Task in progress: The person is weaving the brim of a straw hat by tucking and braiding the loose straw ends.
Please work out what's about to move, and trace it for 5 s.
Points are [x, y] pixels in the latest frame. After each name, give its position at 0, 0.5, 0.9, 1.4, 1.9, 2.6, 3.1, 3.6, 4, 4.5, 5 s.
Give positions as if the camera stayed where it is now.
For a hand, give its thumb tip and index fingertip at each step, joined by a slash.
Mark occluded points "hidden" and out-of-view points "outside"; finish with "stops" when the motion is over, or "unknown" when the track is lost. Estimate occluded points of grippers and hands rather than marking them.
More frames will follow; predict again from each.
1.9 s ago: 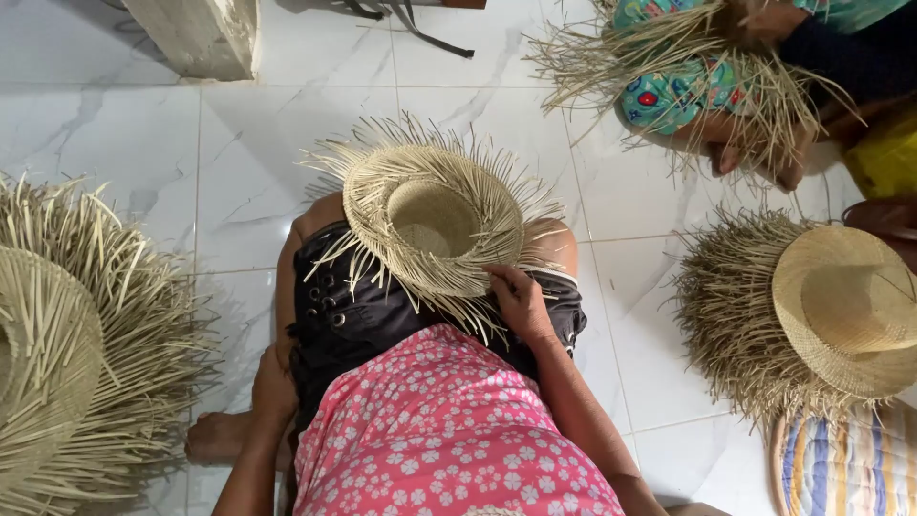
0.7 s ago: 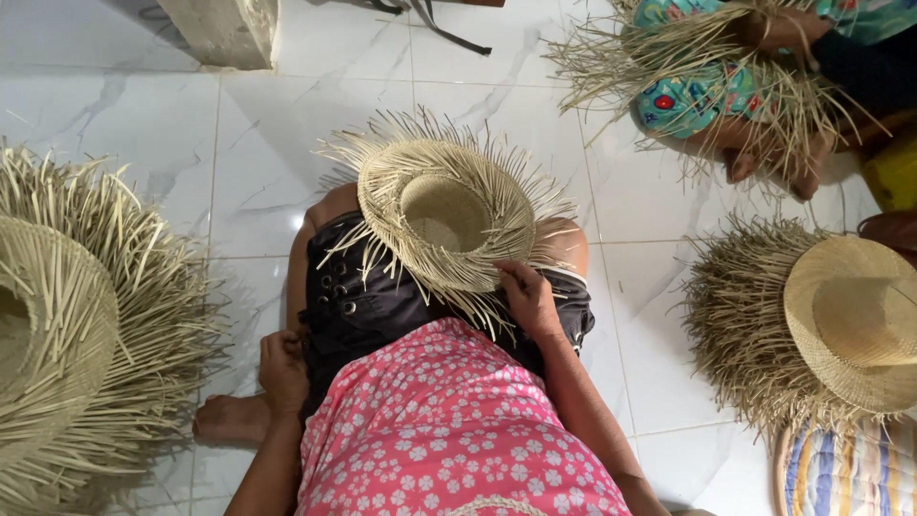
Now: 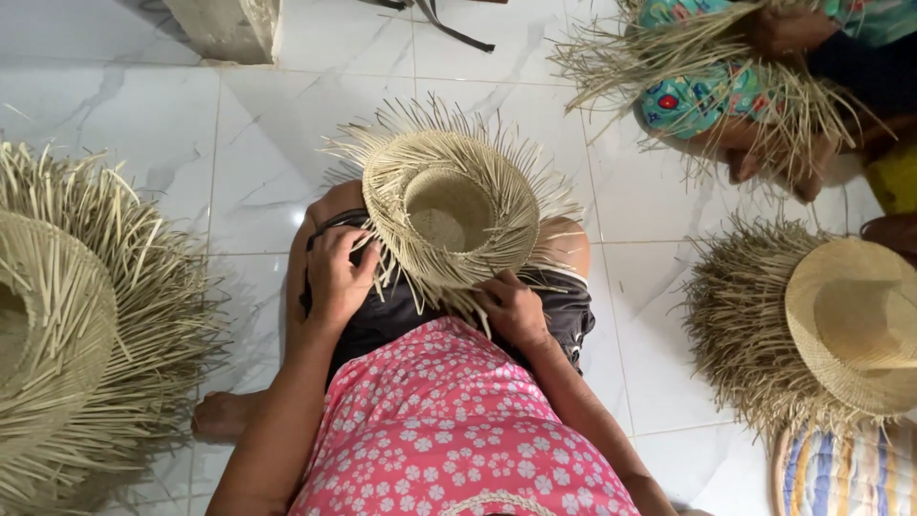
unfinished straw hat with fringed brim: [450, 209] [455, 218] [464, 212] [493, 215] [487, 220] [426, 222] [447, 225] [459, 226] [451, 225] [461, 239] [459, 223]
left hand: [379, 245]/[368, 234] [371, 240]/[359, 244] [345, 252]/[348, 248] [355, 297]/[360, 293] [327, 293]/[339, 290] [291, 286]/[294, 284] [306, 291]/[308, 289] [291, 270]/[289, 269] [364, 228]/[336, 201] [381, 270]/[390, 254] [379, 259]/[375, 236]
right hand: [475, 297]/[477, 289] [470, 335]/[471, 332] [477, 328]/[473, 327] [484, 348]/[481, 349] [485, 360]/[486, 361] [474, 370]/[469, 368] [483, 371]/[490, 377] [481, 372]/[487, 381] [483, 376]/[478, 369] [479, 313]/[473, 274] [416, 306]/[400, 278]

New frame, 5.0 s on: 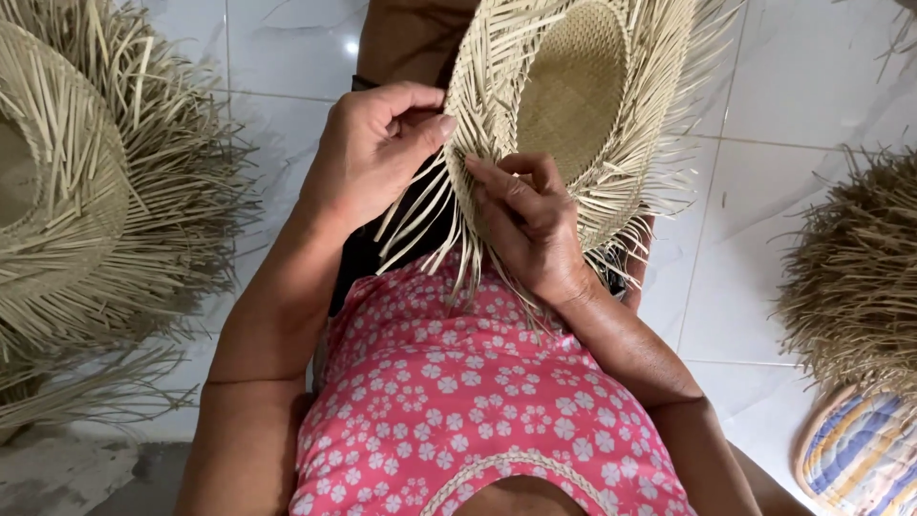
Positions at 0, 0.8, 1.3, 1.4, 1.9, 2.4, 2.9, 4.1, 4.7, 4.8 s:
left hand: [452, 132]/[450, 99] [458, 121]/[458, 96] [456, 123]/[456, 99] [460, 123]/[459, 102] [460, 125]/[464, 109] [451, 133]/[468, 109] [455, 151]/[468, 123] [456, 147]/[461, 135] [444, 150]/[439, 147] [445, 147]/[441, 145]
right hand: [483, 202]/[471, 163] [486, 185]/[471, 152] [487, 183]/[473, 147] [489, 179]/[477, 150] [492, 170]/[486, 151] [489, 186]/[479, 156] [493, 177]/[482, 159] [483, 173]/[482, 159] stops

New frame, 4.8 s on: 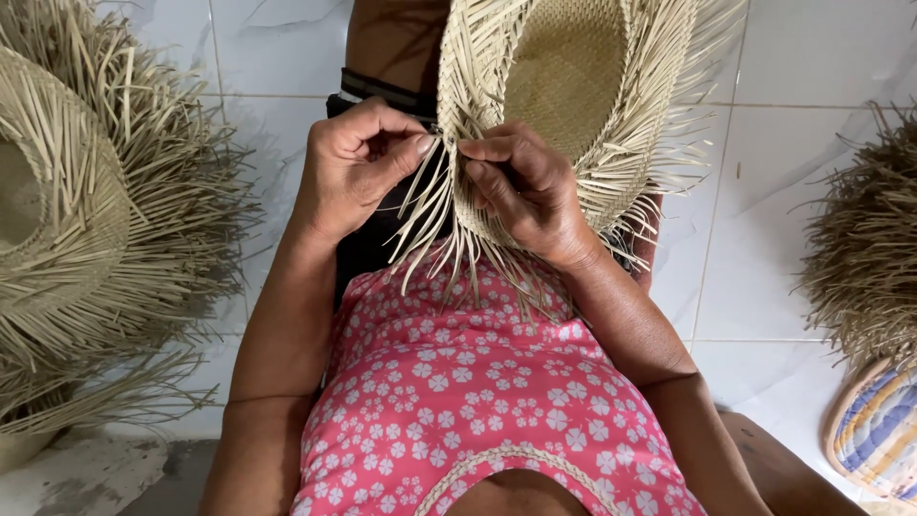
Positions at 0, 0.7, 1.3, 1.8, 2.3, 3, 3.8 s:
left hand: [428, 148]/[423, 146] [429, 143]/[427, 135] [426, 138]/[424, 125] [460, 143]/[424, 102] [395, 134]/[385, 150] [420, 136]/[423, 132] [424, 138]/[417, 108]
right hand: [471, 171]/[465, 155] [470, 172]/[464, 155] [468, 172]/[462, 155] [463, 177]/[455, 154] [483, 179]/[447, 138] [515, 218]/[484, 178] [480, 197]/[465, 169]

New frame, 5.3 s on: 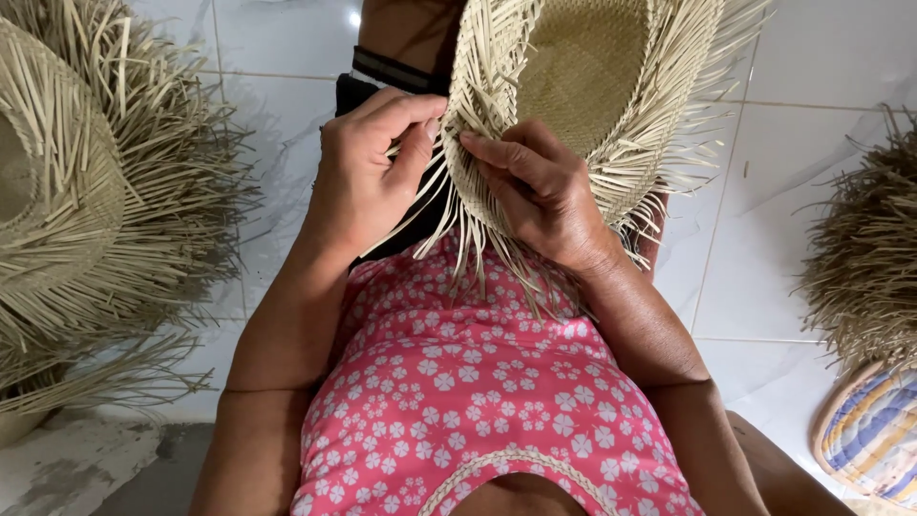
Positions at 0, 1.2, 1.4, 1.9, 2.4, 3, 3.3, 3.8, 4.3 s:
unfinished straw hat with fringed brim: [582, 82] [578, 65] [579, 66] [579, 66] [577, 66] [576, 64] [570, 65] [569, 69] [547, 71]
wooden-handled weaving awl: hidden hidden hidden hidden hidden hidden hidden [542, 171] [570, 124]
left hand: [429, 132]/[444, 105] [436, 145]/[442, 131] [443, 153]/[438, 145] [434, 139]/[427, 128] [447, 132]/[427, 114] [442, 140]/[432, 159] [435, 130]/[433, 129] [420, 122]/[417, 121] [402, 126]/[406, 128]
right hand: [487, 174]/[467, 143] [473, 165]/[473, 152] [473, 166]/[473, 153] [472, 164]/[474, 155] [470, 165]/[469, 156] [481, 172]/[451, 134] [508, 201]/[465, 156] [549, 127]/[562, 98] [633, 126]/[615, 81]

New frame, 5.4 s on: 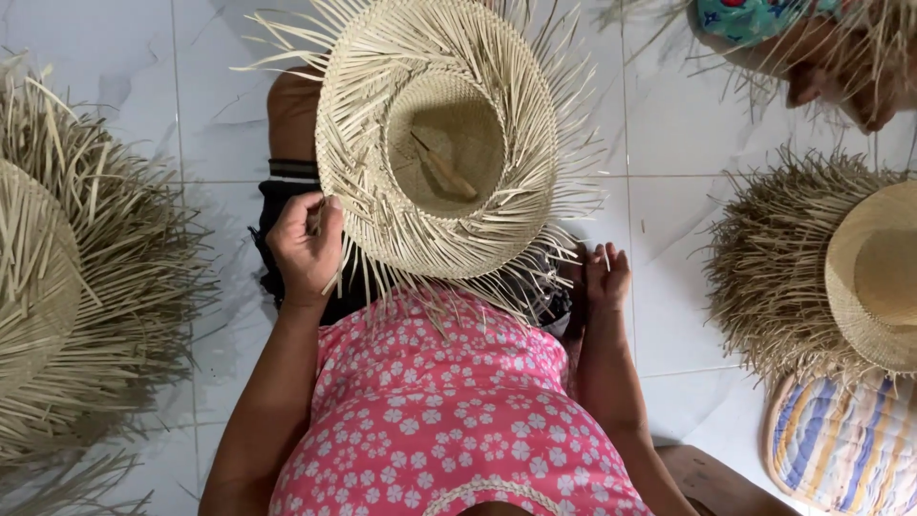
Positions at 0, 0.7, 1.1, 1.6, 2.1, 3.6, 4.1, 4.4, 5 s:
left hand: [337, 200]/[336, 202] [337, 198]/[337, 201] [338, 198]/[338, 201] [337, 197]/[337, 200] [342, 202]/[341, 204] [328, 206]/[340, 185] [338, 216]/[351, 190] [348, 207]/[348, 188] [356, 201]/[353, 184]
right hand: [624, 248]/[611, 244] [675, 298]/[658, 260] [647, 286]/[626, 257] [634, 278]/[617, 256] [657, 246]/[620, 217] [452, 234]/[436, 209] [479, 218]/[472, 184] [404, 247]/[380, 232] [394, 231]/[375, 213]

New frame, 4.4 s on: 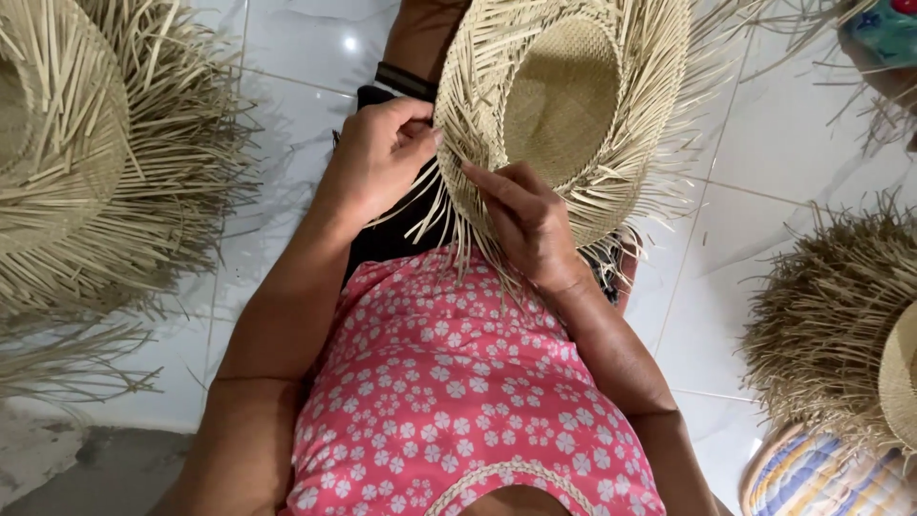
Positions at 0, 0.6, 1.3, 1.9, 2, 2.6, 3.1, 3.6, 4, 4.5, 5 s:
unfinished straw hat with fringed brim: [560, 102] [561, 93] [561, 99] [565, 102] [568, 99] [570, 98] [576, 92] [563, 102] [561, 103] [558, 100] [576, 102]
small brown bottle with white top: hidden hidden hidden hidden hidden hidden hidden hidden hidden outside [727, 113]
left hand: [438, 139]/[440, 119] [444, 136]/[446, 116] [448, 138]/[453, 120] [443, 148]/[462, 128] [447, 146]/[467, 126] [442, 148]/[468, 132] [453, 154]/[469, 126] [445, 147]/[439, 105] [439, 147]/[435, 116] [434, 143]/[430, 115] [545, 185]/[563, 93]
right hand: [483, 196]/[465, 174] [476, 177]/[464, 153] [476, 174]/[465, 151] [479, 175]/[470, 156] [483, 173]/[471, 155] [493, 171]/[473, 158] [477, 170]/[475, 156] [727, 90]/[705, 67] [836, 8]/outside outside [670, 106]/[738, 85]

